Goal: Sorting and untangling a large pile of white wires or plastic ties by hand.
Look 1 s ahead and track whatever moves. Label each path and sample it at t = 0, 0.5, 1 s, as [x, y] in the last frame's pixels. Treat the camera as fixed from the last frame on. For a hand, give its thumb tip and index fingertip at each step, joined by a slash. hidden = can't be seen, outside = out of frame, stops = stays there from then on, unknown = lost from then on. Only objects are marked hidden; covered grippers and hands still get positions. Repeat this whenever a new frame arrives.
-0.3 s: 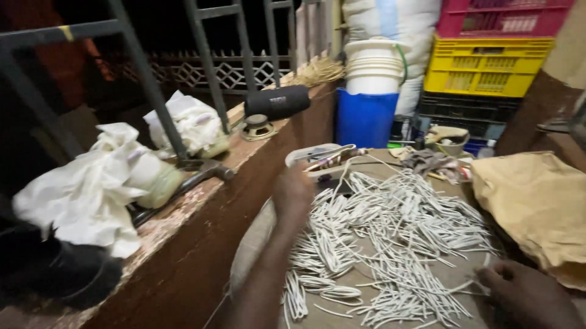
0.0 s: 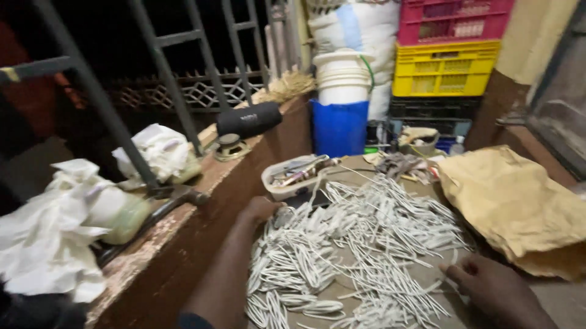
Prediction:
black smartphone: hidden [298, 191] [364, 205]
left hand: [287, 204]/[274, 208] [284, 194]/[277, 185] [336, 210]/[318, 205]
right hand: [442, 265]/[463, 287] [442, 261]/[462, 288] [413, 255]/[395, 234]

